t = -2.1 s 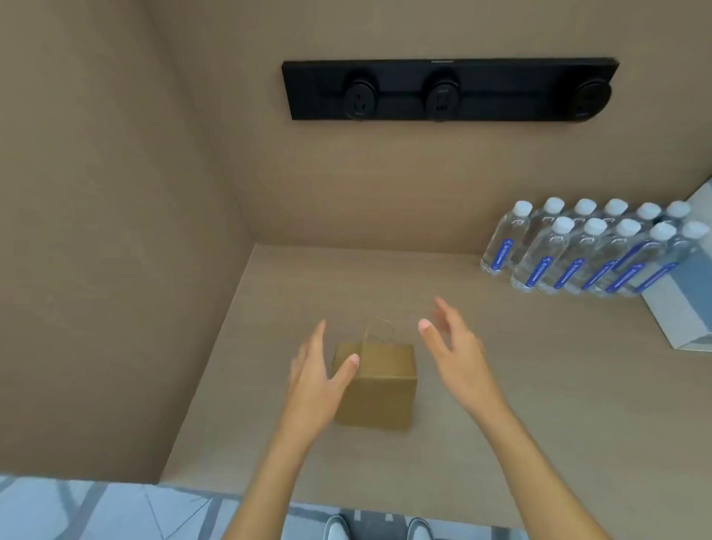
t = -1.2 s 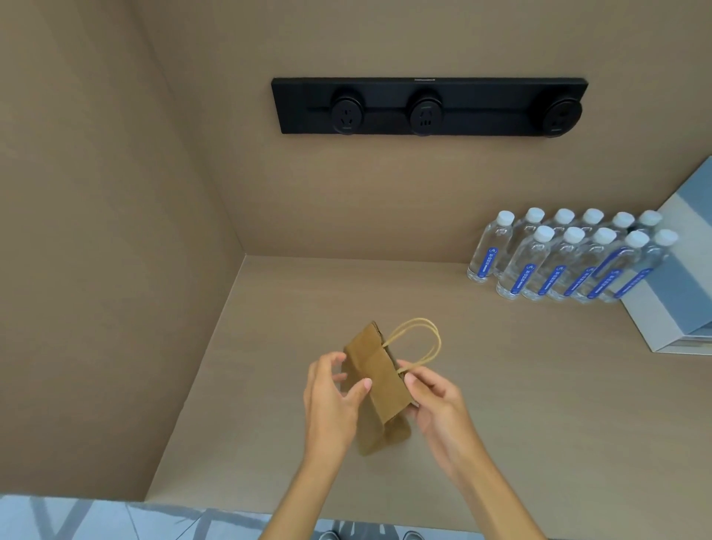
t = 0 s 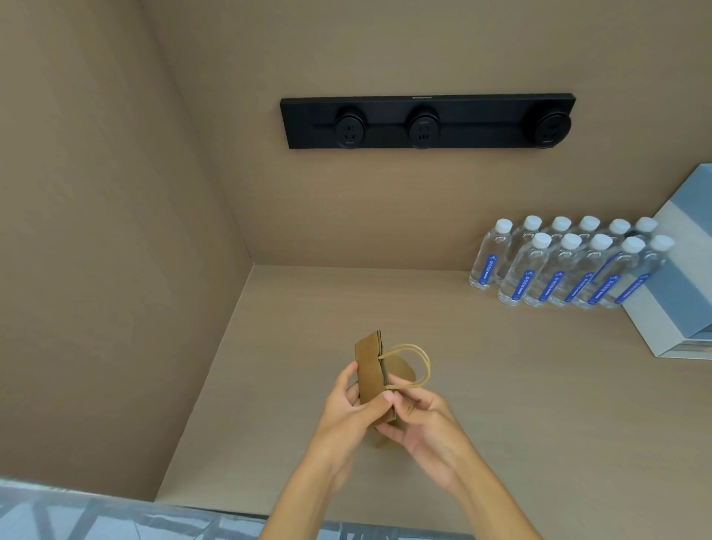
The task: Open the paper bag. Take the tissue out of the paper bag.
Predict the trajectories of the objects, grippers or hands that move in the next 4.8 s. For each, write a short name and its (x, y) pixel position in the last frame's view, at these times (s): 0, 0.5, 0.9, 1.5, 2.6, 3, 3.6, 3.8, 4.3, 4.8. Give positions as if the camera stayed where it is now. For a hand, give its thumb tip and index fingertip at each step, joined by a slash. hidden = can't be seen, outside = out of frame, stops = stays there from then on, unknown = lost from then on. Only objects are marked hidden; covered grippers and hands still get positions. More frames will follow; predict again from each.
brown paper bag: (378, 387) (377, 386) (379, 389) (386, 379) (411, 390) (404, 387) (391, 400) stops
white tissue: hidden hidden (380, 383) (380, 383) hidden hidden (422, 337) (428, 360) (426, 365) (419, 337)
left hand: (394, 400)/(358, 360) (358, 403)/(362, 371) (325, 376)/(324, 380) (340, 348)/(365, 349) (353, 413)/(381, 355) (352, 406)/(380, 351) (342, 345)/(346, 323) (416, 355)/(385, 300) (410, 352)/(409, 324) (391, 317)/(395, 320)
right hand: (388, 398)/(378, 376) (395, 402)/(379, 386) (431, 396)/(422, 361) (431, 404)/(405, 370) (410, 415)/(396, 403) (385, 412)/(379, 408) (439, 330)/(442, 339) (445, 333)/(413, 337) (457, 347)/(471, 330) (445, 326)/(453, 330)

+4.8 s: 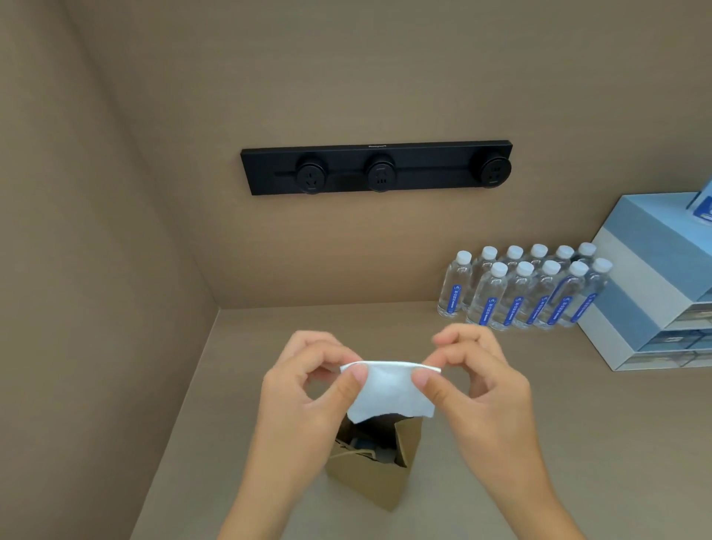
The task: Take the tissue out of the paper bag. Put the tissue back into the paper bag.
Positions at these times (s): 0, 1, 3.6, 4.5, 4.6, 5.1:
brown paper bag: (374, 459) (372, 449) (396, 452) (404, 472) stops
white tissue: (390, 390) (387, 406) hidden hidden hidden hidden
left hand: (361, 370)/(366, 373) (369, 408)/(358, 358) (343, 458)/(331, 404) (346, 464)/(338, 407) (345, 463)/(338, 407) (356, 465)/(359, 417)
right hand: (415, 375)/(423, 378) (395, 404)/(392, 402) (398, 447)/(410, 449) (429, 495)/(428, 487) unknown

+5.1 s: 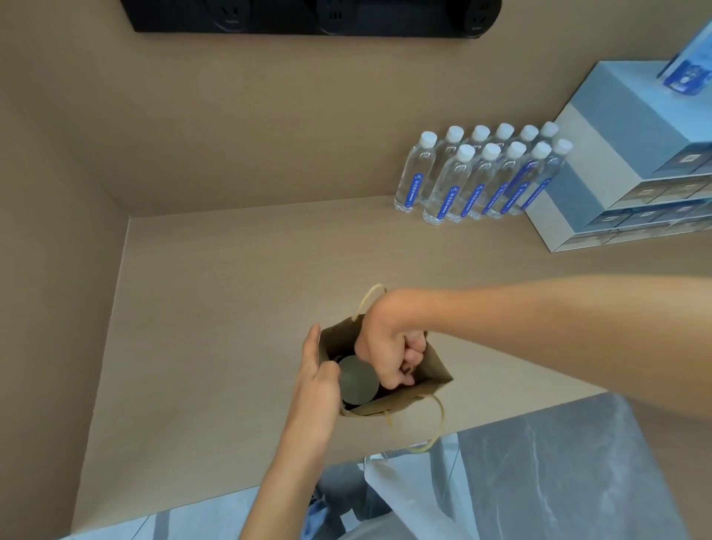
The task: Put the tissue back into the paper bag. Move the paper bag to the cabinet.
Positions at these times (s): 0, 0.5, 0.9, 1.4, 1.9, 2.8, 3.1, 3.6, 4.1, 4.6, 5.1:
brown paper bag: (382, 365) (371, 355) (376, 361) (385, 360) (386, 368) (373, 368) (372, 375) (620, 484) outside outside outside
left hand: (331, 369)/(327, 322) (336, 354)/(336, 322) (333, 343)/(338, 320) (337, 341)/(330, 317) (353, 356)/(366, 355) (352, 364)/(357, 356) (347, 373)/(355, 366) (588, 445)/(610, 447) outside outside outside
right hand: (404, 369)/(411, 375) (380, 372)/(384, 376) (383, 376)/(379, 379) (441, 316)/(425, 303) (409, 328)/(414, 340) (392, 356)/(390, 344) (395, 357)/(391, 358) (655, 502)/(671, 492) outside outside outside

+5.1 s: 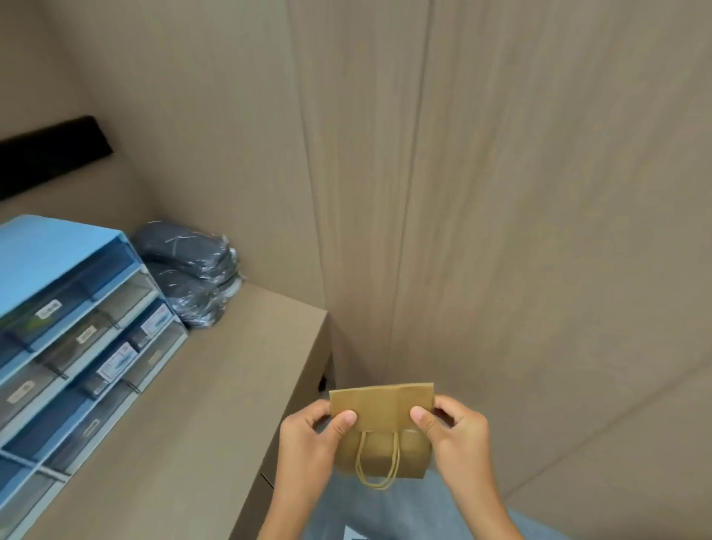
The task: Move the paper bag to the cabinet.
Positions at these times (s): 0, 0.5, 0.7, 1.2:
brown paper bag: (382, 430) (258, 350) (210, 373) (163, 385)
left hand: (350, 416)/(358, 416) (232, 365)/(240, 360) (182, 393)/(187, 385) (133, 418)/(134, 401)
right hand: (412, 415)/(408, 417) (270, 331)/(263, 326) (217, 350)/(210, 347) (172, 361)/(172, 362)

